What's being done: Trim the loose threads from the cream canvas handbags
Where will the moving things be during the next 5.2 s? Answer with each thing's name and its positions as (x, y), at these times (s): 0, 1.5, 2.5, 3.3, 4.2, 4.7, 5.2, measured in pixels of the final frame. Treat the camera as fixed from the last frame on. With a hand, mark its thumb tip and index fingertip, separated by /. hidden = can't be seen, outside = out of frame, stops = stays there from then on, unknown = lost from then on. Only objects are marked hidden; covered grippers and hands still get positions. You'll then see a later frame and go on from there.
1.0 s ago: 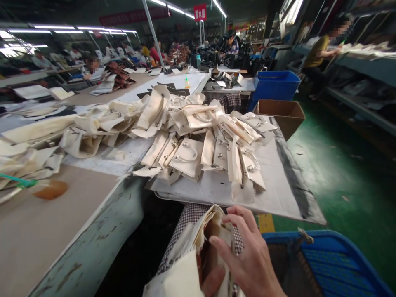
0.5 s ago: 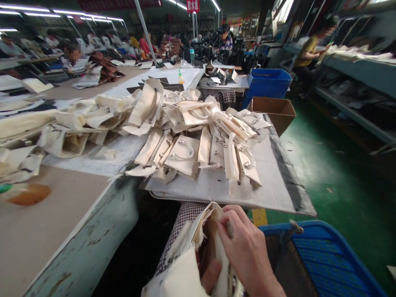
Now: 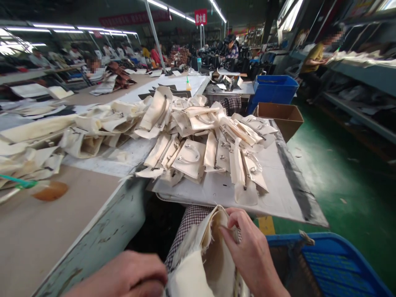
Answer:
cream canvas handbag: (204, 257) (211, 259) (214, 257) (214, 259) (209, 271) outside (186, 293)
left hand: (172, 256)/(173, 252) (215, 214)/(220, 216) (227, 215)/(223, 218) (225, 216)/(222, 220) (210, 266)/(209, 216) outside/(193, 245) (182, 261)/(187, 254)
right hand: (228, 229)/(231, 234) (233, 224)/(230, 226) (232, 221)/(231, 219) (229, 223)/(231, 221) (230, 222)/(224, 216) (218, 219)/(212, 215) (225, 228)/(215, 220)

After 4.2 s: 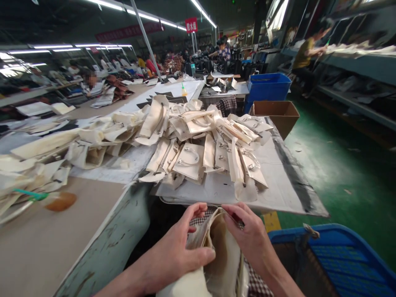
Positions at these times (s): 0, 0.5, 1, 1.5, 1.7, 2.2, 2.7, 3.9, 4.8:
cream canvas handbag: (209, 260) (195, 286) (190, 281) (192, 272) (194, 263) (192, 263) (191, 261) (197, 258) (200, 258)
left hand: (209, 254)/(207, 211) (196, 286)/(193, 238) (184, 253)/(188, 247) (179, 240)/(187, 234) (181, 233)/(190, 227) (184, 232)/(195, 221) (188, 232)/(187, 228) (194, 222)/(198, 223) (195, 222)/(195, 224)
right hand: (227, 216)/(221, 211) (216, 214)/(211, 211) (223, 222)/(214, 216) (227, 227)/(219, 226) (227, 226)/(221, 226) (223, 224)/(215, 219) (222, 222)/(214, 218) (224, 218)/(215, 213) (225, 218)/(217, 214)

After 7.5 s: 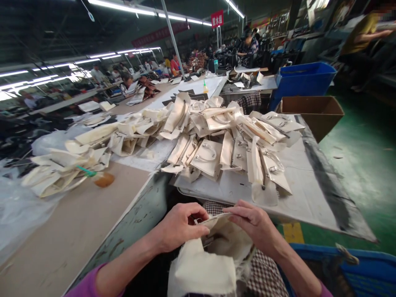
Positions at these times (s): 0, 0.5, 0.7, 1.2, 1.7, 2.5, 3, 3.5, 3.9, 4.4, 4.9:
cream canvas handbag: (209, 259) (215, 251) (215, 247) (207, 249) (202, 251) (201, 254) (199, 257) (200, 255) (203, 256) (207, 244) (206, 241)
left hand: (207, 232)/(209, 226) (210, 221)/(217, 220) (211, 219)/(215, 216) (208, 225)/(203, 221) (208, 225)/(203, 221) (207, 222)/(202, 219) (207, 224)/(202, 221) (208, 225)/(208, 221) (205, 225)/(210, 225) (211, 214)/(218, 212) (208, 215)/(215, 215)
right hand: (229, 217)/(222, 214) (234, 215)/(228, 218) (234, 210)/(228, 213) (229, 215)/(223, 210) (220, 213)/(219, 217) (220, 218)/(218, 223) (220, 223)/(217, 221) (219, 213)/(219, 216) (219, 213)/(219, 210) (225, 214)/(221, 206) (225, 211)/(221, 214)

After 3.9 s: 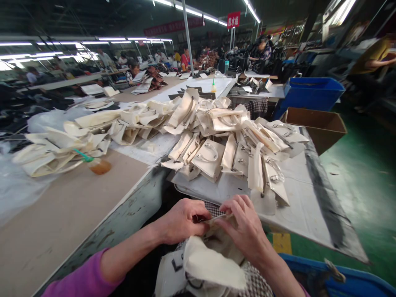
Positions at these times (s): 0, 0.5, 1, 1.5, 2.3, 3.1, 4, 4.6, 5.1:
cream canvas handbag: (201, 260) (206, 248) (205, 244) (205, 246) (211, 248) (224, 272) (223, 255) (223, 242) (227, 242)
left hand: (206, 228)/(211, 228) (213, 217)/(220, 216) (210, 217)/(216, 218) (211, 220)/(214, 220) (205, 215)/(205, 222) unknown
right hand: (221, 217)/(222, 213) (226, 218)/(223, 209) (227, 215)/(222, 218) (218, 217)/(218, 221) (240, 217)/(236, 205) (224, 249)/(212, 217) (232, 271)/(230, 257) (242, 247)/(244, 229) (248, 233)/(248, 221)

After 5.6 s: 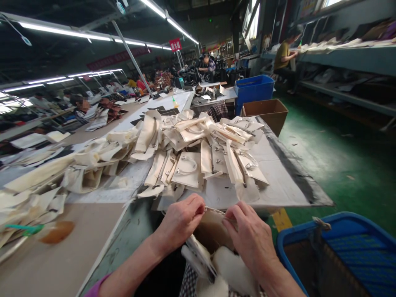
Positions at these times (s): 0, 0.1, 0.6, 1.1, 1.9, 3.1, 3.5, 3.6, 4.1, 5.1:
cream canvas handbag: (218, 254) (218, 254) (215, 261) (217, 255) (223, 255) (224, 262) (216, 261) (214, 262) (220, 271) (215, 266)
left hand: (199, 213)/(202, 216) (198, 213)/(201, 216) (199, 218)/(212, 221) (204, 217)/(205, 219) (212, 218)/(207, 217) (214, 221)/(216, 214) (198, 228)/(201, 221) (197, 230)/(200, 223) (198, 221)/(202, 221) (205, 229)/(203, 226)
right hand: (228, 220)/(229, 223) (228, 219)/(229, 223) (225, 227)/(221, 234) (230, 224)/(226, 230) (235, 223)/(238, 230) (229, 233)/(218, 222) unknown

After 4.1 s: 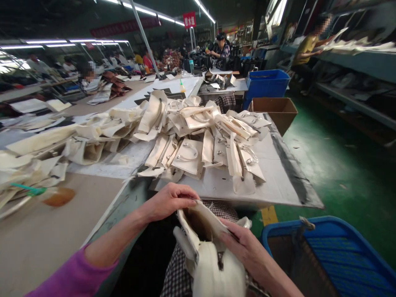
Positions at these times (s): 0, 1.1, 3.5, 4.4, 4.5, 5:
cream canvas handbag: (212, 249) (207, 244) (181, 259) (197, 254) (194, 254) (195, 251)
left hand: (196, 204)/(199, 205) (201, 212)/(199, 210) (169, 230)/(174, 233) (198, 222)/(203, 227) (198, 220)/(199, 227) (194, 222)/(195, 228)
right hand: (218, 234)/(208, 217) (215, 223)/(206, 217) (246, 201)/(243, 200) (231, 211)/(229, 215) (229, 212)/(231, 217) (233, 212)/(235, 218)

